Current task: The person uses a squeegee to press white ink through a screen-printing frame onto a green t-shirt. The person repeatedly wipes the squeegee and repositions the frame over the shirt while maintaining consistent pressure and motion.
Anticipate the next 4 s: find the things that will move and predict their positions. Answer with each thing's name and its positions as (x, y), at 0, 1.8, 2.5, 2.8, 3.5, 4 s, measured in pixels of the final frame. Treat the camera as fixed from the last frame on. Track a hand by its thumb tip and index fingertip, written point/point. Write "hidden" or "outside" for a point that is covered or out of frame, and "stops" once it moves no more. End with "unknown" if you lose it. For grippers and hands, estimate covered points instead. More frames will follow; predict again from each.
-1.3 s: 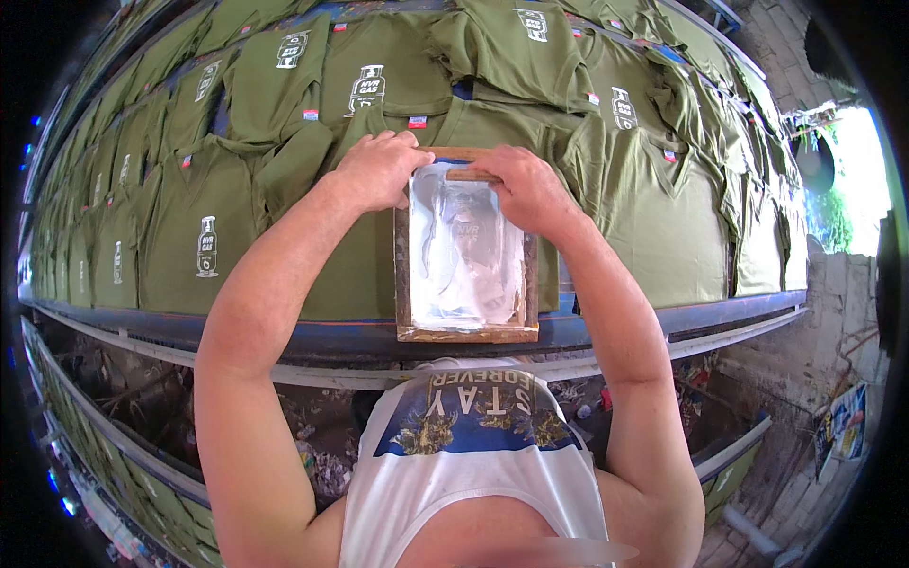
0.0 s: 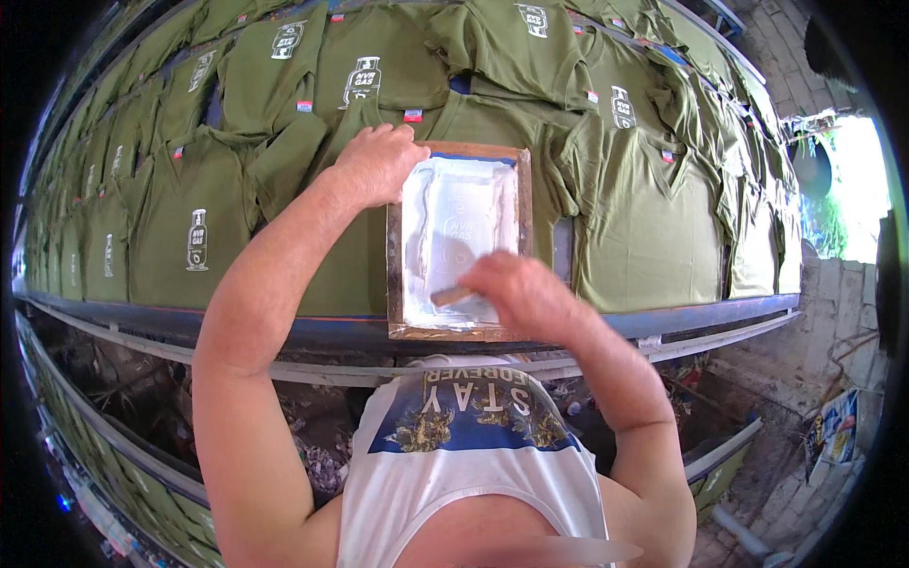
wooden screen-printing frame: (459, 241) (459, 239) (460, 239) (459, 239) (459, 239) (588, 243)
small wooden squeegee: (460, 293) (459, 311) (470, 194) (459, 283) (456, 335) (574, 339)
left hand: (395, 193)/(418, 158) (398, 266)/(386, 229) (398, 264)/(385, 229) (399, 262)/(384, 228) (399, 278)/(403, 257) (524, 274)/(525, 252)
right hand: (488, 292)/(466, 282) (491, 322)/(462, 306) (497, 203)/(469, 184) (489, 298)/(459, 278) (531, 280)/(542, 248) (630, 299)/(640, 262)

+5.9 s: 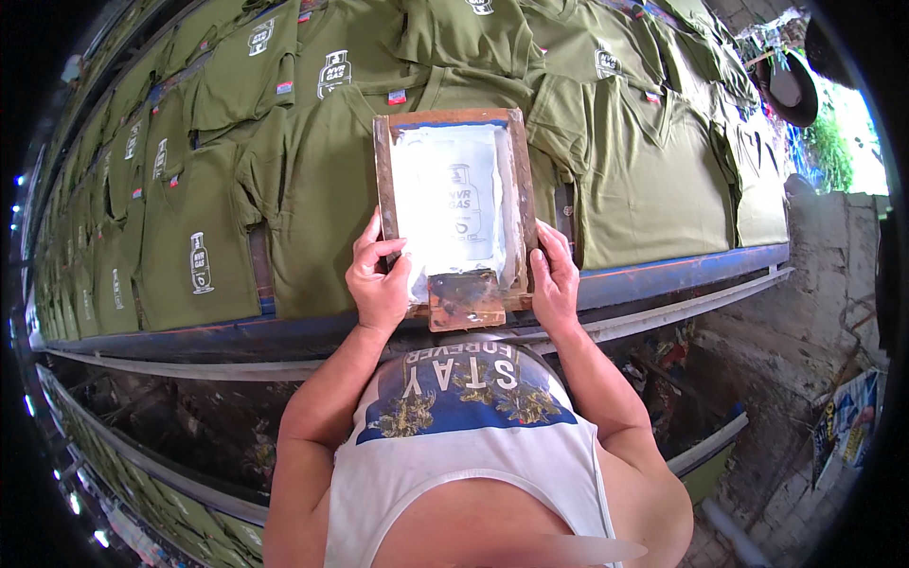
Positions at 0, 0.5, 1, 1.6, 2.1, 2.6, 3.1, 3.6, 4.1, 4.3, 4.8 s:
small wooden squeegee: (466, 300) (463, 299) (462, 293) (474, 291) (467, 193) (461, 154) (467, 288) (475, 287) (464, 174) (469, 207) (439, 152)
left hand: (405, 255)/(402, 245) (404, 255)/(399, 242) (393, 239)/(388, 184) (404, 244)/(398, 191) (399, 247)/(396, 199) (393, 245)/(395, 206) (397, 245)/(393, 205) (398, 246)/(394, 204) (392, 243)/(395, 198) (390, 242)/(396, 200) (401, 256)/(398, 195)
right hand: (531, 252)/(534, 224) (530, 252)/(534, 225) (490, 319)/(466, 293) (502, 306)/(479, 284) (493, 211)/(466, 188) (487, 161)/(463, 147) (487, 304)/(463, 279) (499, 304)/(474, 280) (489, 192)/(463, 171) (497, 218)/(471, 196) (462, 158)/(440, 145)

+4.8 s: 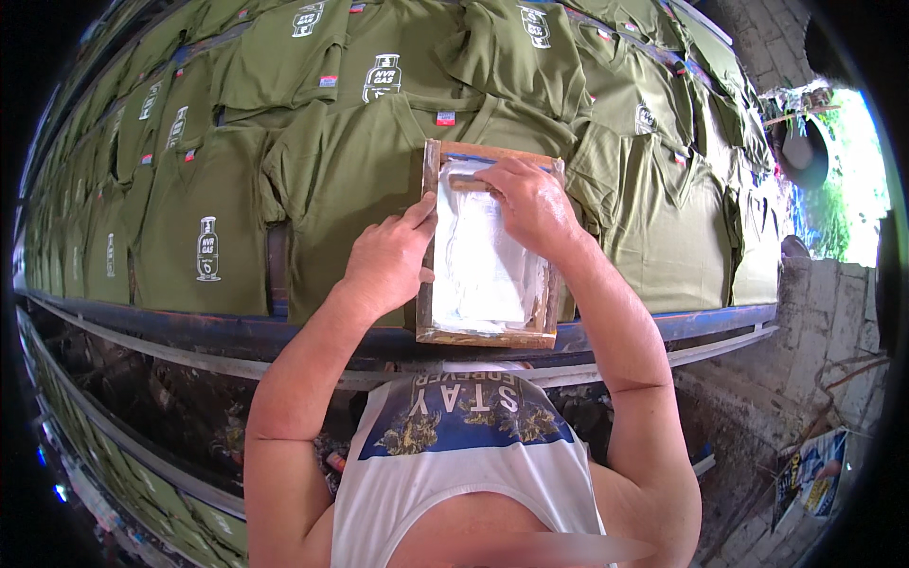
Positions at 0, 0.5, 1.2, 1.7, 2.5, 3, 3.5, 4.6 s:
wooden screen-printing frame: (489, 244) (489, 242) (487, 245) (488, 245) (489, 245) (488, 243) (487, 241) (363, 309)
small wooden squeegee: (480, 183) (479, 295) (496, 199) (495, 302) (487, 309) (505, 175) (492, 283) (413, 405)
left hand: (424, 278)/(430, 218) (424, 274)/(429, 215) (419, 272)/(426, 219) (419, 270)/(426, 220) (416, 273)/(426, 222) (402, 259)/(426, 214) (415, 240)/(426, 209) (316, 383)/(298, 365)
right hand: (502, 194)/(482, 176) (509, 305)/(482, 291) (521, 208)/(501, 193) (523, 317)/(499, 300) (519, 324)/(492, 303) (528, 186)/(506, 165) (521, 295)/(493, 277) (462, 366)/(453, 293)

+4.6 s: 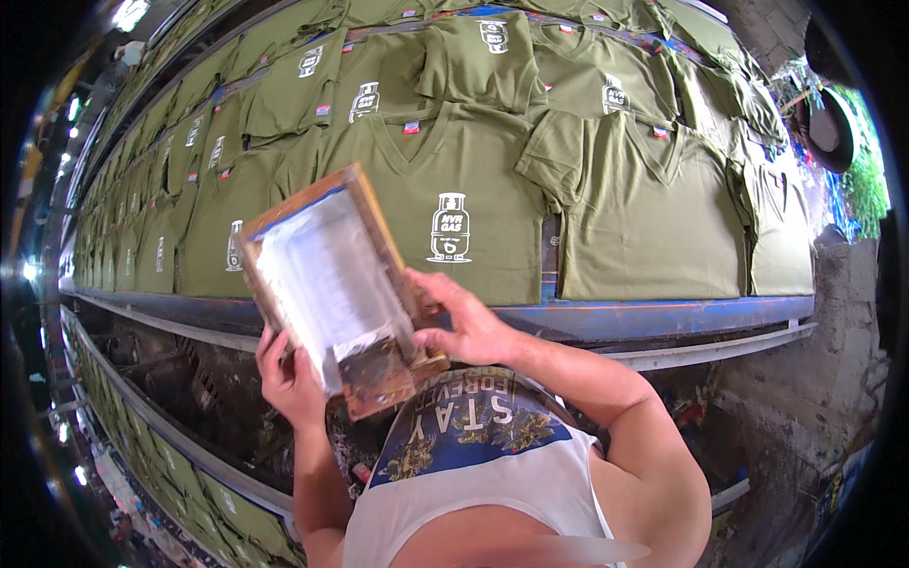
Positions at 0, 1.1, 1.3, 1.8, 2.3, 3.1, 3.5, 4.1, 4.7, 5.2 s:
wooden screen-printing frame: (335, 284) (430, 343) (538, 306) (703, 274) (686, 241) (678, 242) (688, 242) stops
small wooden squeegee: (375, 376) (455, 431) (549, 400) (701, 342) (690, 308) (687, 311) (705, 304) (707, 298) (695, 217) (699, 206)
left hand: (300, 351)/(286, 332) (377, 394)/(365, 376) (470, 360)/(463, 339) (665, 299)/(668, 282) (647, 266)/(648, 256) (641, 269)/(643, 259) (648, 249)/(647, 213) (642, 236)/(644, 196) (644, 236)/(649, 201) (644, 228)/(648, 205)
right hand: (417, 340)/(410, 271) (501, 401)/(505, 335) (601, 366)/(606, 307) (734, 311)/(733, 290) (719, 282)/(724, 256) (720, 279)/(720, 260) (717, 321)/(719, 298) (723, 314)/(712, 296) (710, 235)/(697, 216) (716, 216)/(700, 200)

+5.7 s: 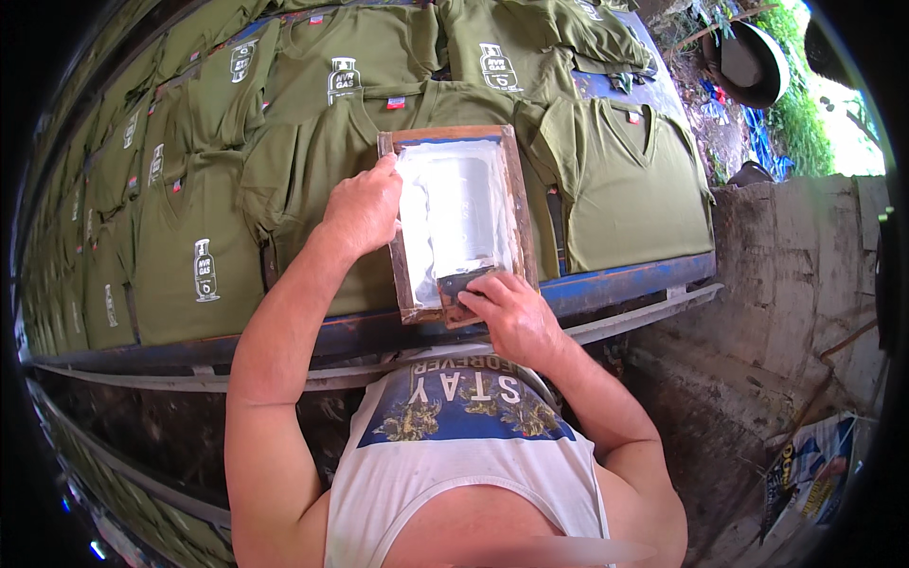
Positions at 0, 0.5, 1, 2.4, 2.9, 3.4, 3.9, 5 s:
small wooden squeegee: (470, 295) (475, 289) (457, 185) (459, 160) (462, 247) (457, 170) (468, 283) (459, 202)
right hand: (491, 314)/(465, 291) (497, 307)/(473, 284) (483, 206)/(458, 184) (491, 173)/(467, 160) (495, 255)/(462, 243) (486, 173)/(464, 161) (504, 300)/(470, 285) (495, 202)/(468, 191)

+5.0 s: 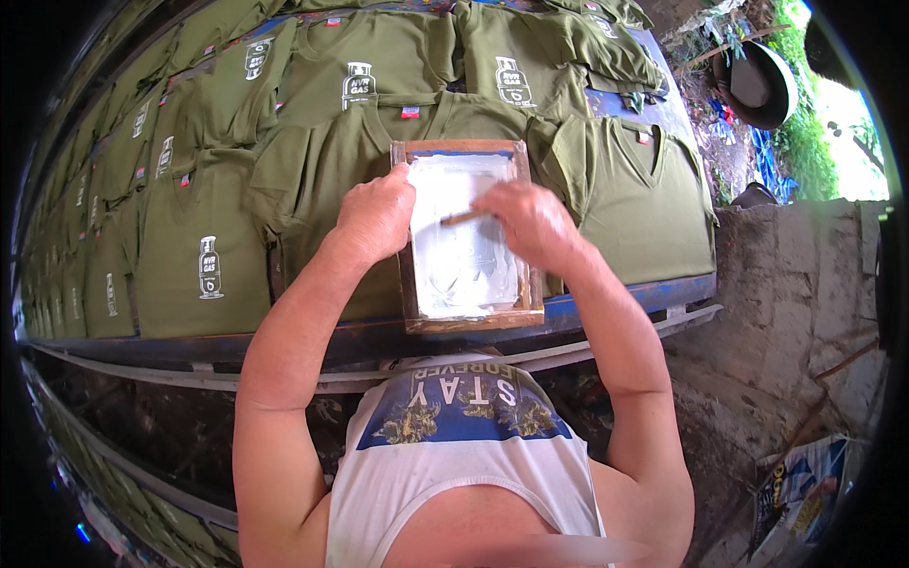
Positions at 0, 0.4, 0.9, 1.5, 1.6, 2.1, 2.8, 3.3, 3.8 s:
wooden screen-printing frame: (466, 236) (468, 236) (464, 234) (463, 232) (461, 230) (594, 289) (629, 349) (700, 307) (725, 320)
small wooden squeegee: (469, 216) (469, 181) (471, 292) (471, 307) (471, 312) (552, 368) (576, 407) (671, 367) (692, 372)
left hand: (397, 235)/(396, 199) (396, 228)/(398, 199) (399, 229)/(394, 189) (406, 263)/(409, 235) (407, 268)/(410, 244) (544, 315)/(546, 289) (591, 354)/(600, 326) (677, 330)/(685, 308) (706, 329)/(715, 313)
right hand: (504, 218)/(478, 205) (498, 186)/(474, 171) (503, 309)/(474, 293) (524, 279)/(538, 241) (528, 263)/(545, 228) (615, 347)/(625, 319) (634, 407)/(638, 384) (711, 353)/(707, 333) (729, 372)/(723, 354)

